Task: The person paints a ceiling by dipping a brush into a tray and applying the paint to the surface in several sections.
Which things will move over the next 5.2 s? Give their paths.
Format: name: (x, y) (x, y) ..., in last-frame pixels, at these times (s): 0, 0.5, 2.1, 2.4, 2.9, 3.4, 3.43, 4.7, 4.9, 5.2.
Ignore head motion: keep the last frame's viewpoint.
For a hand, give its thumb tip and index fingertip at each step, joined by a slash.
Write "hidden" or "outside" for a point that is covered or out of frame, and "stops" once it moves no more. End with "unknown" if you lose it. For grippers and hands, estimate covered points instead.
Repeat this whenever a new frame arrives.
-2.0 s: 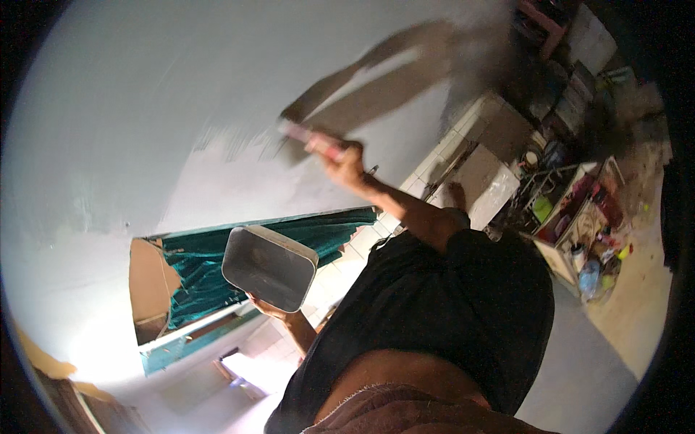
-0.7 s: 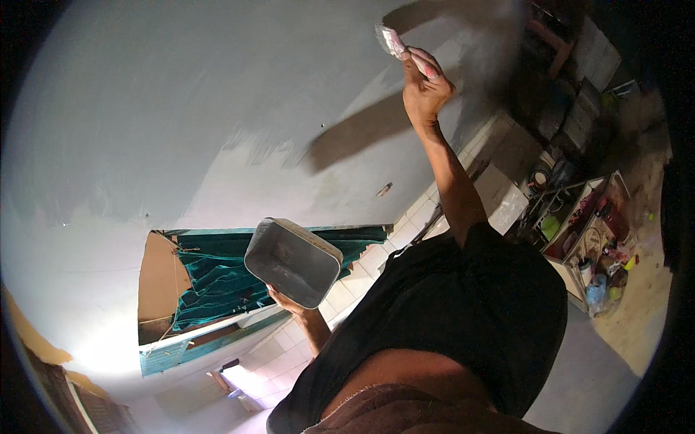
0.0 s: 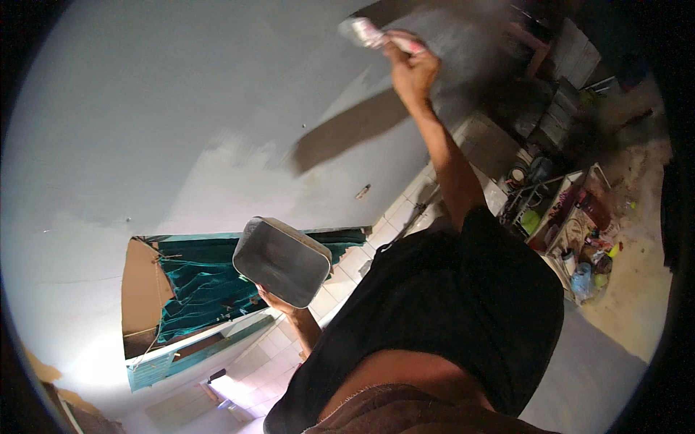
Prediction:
pink and white paintbrush: (382, 38) (371, 115) (341, 156) (349, 152) (348, 152) (363, 112) (363, 113) (396, 83) (399, 88) (303, 189)
gray rectangular paint tray: (281, 261) (325, 222) (371, 187) (365, 197) (357, 194) (325, 209) (321, 213) (274, 250) stops
left hand: (258, 283)/(261, 261) (290, 243)/(299, 226) (334, 194)/(346, 179) (326, 202)/(340, 184) (319, 198)/(334, 180) (293, 233)/(301, 210) (290, 236)/(298, 214) (244, 274)/(249, 252) (243, 276)/(248, 254) (241, 278)/(244, 257)
right hand: (387, 46)/(388, 39) (387, 109)/(385, 99) (339, 160)/(350, 155) (346, 155)/(348, 147) (345, 160)/(351, 150) (375, 114)/(373, 105) (374, 116)/(372, 107) (397, 91)/(399, 88) (398, 97)/(399, 95) (309, 191)/(307, 182)

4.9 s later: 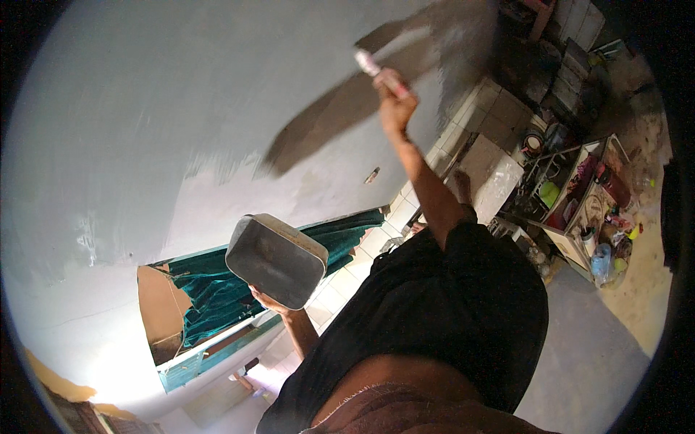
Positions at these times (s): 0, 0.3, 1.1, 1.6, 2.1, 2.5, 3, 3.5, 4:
pink and white paintbrush: (379, 74) (294, 198) (323, 142) (348, 174) (350, 121) (367, 118) (358, 110) (317, 147) (305, 184)
gray rectangular paint tray: (277, 260) (273, 263) (305, 241) (351, 170) (371, 151) (374, 148) (375, 155) (349, 180) (330, 197)
left hand: (251, 290)/(253, 267) (249, 292)/(250, 270) (277, 263)/(284, 243) (315, 185)/(331, 164) (332, 161)/(347, 142) (335, 159)/(351, 144) (338, 167)/(354, 150) (316, 193)/(329, 174) (299, 215)/(312, 195)
right hand: (380, 84)/(380, 81) (300, 199)/(297, 190) (331, 149)/(328, 140) (354, 174)/(348, 166) (359, 124)/(349, 113) (377, 124)/(364, 110) (366, 118)/(355, 105) (325, 149)/(315, 139) (311, 181)/(307, 170)

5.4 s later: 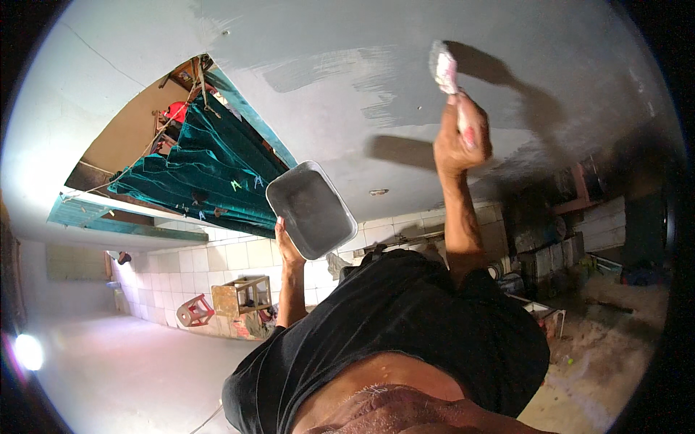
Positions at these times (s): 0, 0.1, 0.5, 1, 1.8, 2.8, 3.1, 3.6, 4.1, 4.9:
pink and white paintbrush: (453, 91) (407, 88) (240, 120) (410, 89) (432, 107) (364, 117) (270, 133) (448, 125) (296, 119) (265, 93)
gray rectangular paint tray: (312, 210) (307, 211) (292, 227) (294, 226) (290, 232) (284, 241) (277, 247) (289, 235) (282, 237) (283, 240)
left hand: (279, 219)/(295, 203) (274, 221)/(289, 205) (258, 244)/(268, 224) (262, 243)/(271, 224) (256, 250)/(266, 232) (252, 258)/(263, 238) (247, 262)/(257, 240) (255, 252)/(265, 232) (251, 255)/(260, 237) (252, 256)/(260, 239)
right hand: (444, 99)/(452, 92) (399, 99)/(407, 89) (255, 132)/(253, 124) (405, 100)/(408, 91) (425, 115)/(431, 108) (362, 129)/(364, 121) (274, 150)/(273, 145) (442, 129)/(448, 123) (302, 132)/(303, 122) (268, 103)/(268, 97)

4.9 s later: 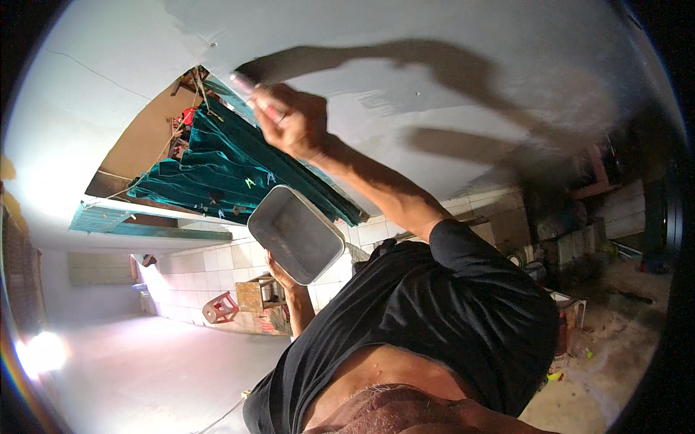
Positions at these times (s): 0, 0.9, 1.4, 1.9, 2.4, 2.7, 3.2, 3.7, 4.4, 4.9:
pink and white paintbrush: (256, 97) (293, 114) (406, 111) (413, 100) (440, 129) (389, 172) (391, 131) (385, 136) (357, 151) (296, 116)
gray rectangular paint tray: (296, 234) (292, 229) (310, 216) (315, 217) (369, 182) (380, 176) (396, 176) (391, 179) (374, 181) (352, 209)
left hand: (266, 252)/(274, 235) (259, 244)/(269, 224) (276, 231)/(286, 212) (283, 232)/(296, 213) (329, 185)/(349, 176) (342, 180)/(360, 172) (364, 176)/(374, 167) (358, 179)/(367, 169) (342, 187)/(349, 173) (325, 226)/(329, 210)
right hand: (260, 106)/(260, 100) (298, 129)/(298, 123) (404, 121)/(407, 114) (417, 110)/(420, 102) (452, 126)/(454, 116) (392, 178)/(389, 165) (396, 140)/(392, 128) (391, 144)/(388, 131) (356, 143)/(362, 140) (293, 113)/(300, 105)

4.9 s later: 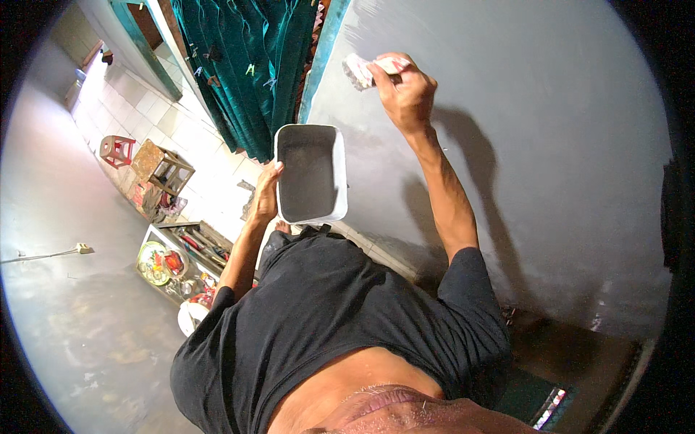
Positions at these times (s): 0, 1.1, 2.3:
pink and white paintbrush: (372, 68) outside (330, 90)
gray rectangular paint tray: (311, 174) (282, 174) (263, 179)
left hand: (278, 165)/(292, 156) (243, 177)/(256, 168) (224, 188)/(240, 173)
right hand: (374, 64)/(384, 65) outside (308, 102)/(322, 98)

